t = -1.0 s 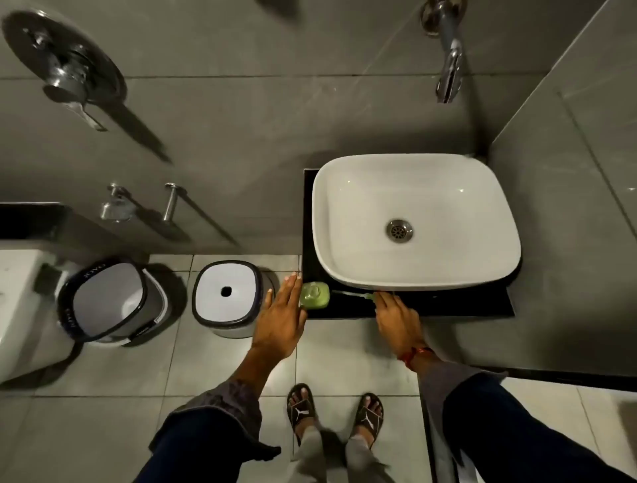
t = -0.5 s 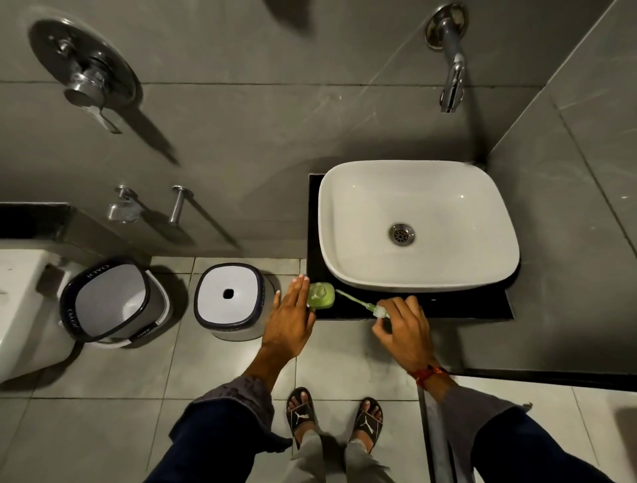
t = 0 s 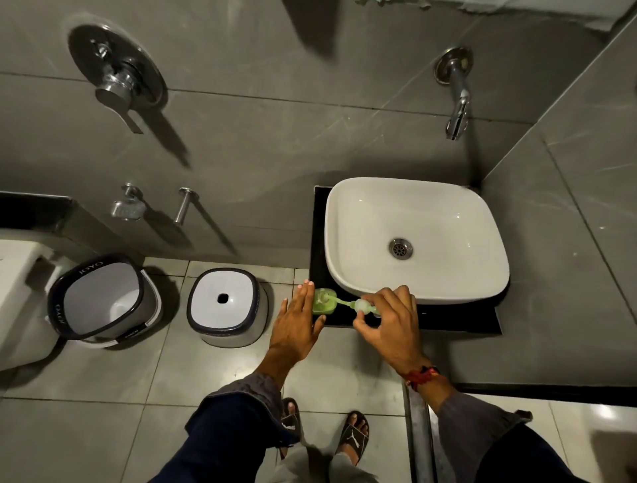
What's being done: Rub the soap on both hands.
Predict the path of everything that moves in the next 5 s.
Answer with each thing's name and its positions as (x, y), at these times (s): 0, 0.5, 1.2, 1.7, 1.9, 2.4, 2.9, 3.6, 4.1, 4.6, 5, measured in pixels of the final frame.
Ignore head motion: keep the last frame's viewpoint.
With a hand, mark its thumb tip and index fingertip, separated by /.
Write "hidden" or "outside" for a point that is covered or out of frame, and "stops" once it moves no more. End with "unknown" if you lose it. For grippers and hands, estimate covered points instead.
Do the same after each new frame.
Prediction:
soap pump cap with dip tube: (361, 306) (331, 293) (323, 289) (325, 289) (322, 292) (320, 292) (321, 288) (325, 288) (321, 295) stops
right hand: (363, 311)/(366, 302) (328, 298)/(335, 288) (318, 292)/(323, 279) (318, 292)/(327, 281) (324, 300)/(323, 285) (314, 298)/(320, 282) (312, 289)/(327, 282) (320, 299)/(330, 285) (331, 299)/(332, 287) (320, 293)/(334, 290) (322, 313)/(332, 298)

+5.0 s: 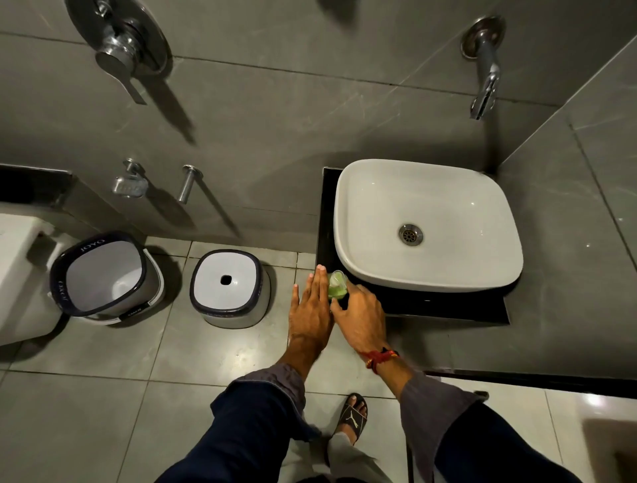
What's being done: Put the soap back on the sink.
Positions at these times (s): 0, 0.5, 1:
green liquid soap bottle: (338, 289) (338, 290) (332, 276)
soap pump cap with dip tube: (336, 280) (338, 282) (331, 265)
left hand: (334, 307)/(322, 271) (337, 302)/(320, 271) (323, 288)/(323, 266)
right hand: (333, 298)/(343, 283) (344, 301)/(355, 287) (335, 292)/(341, 274)

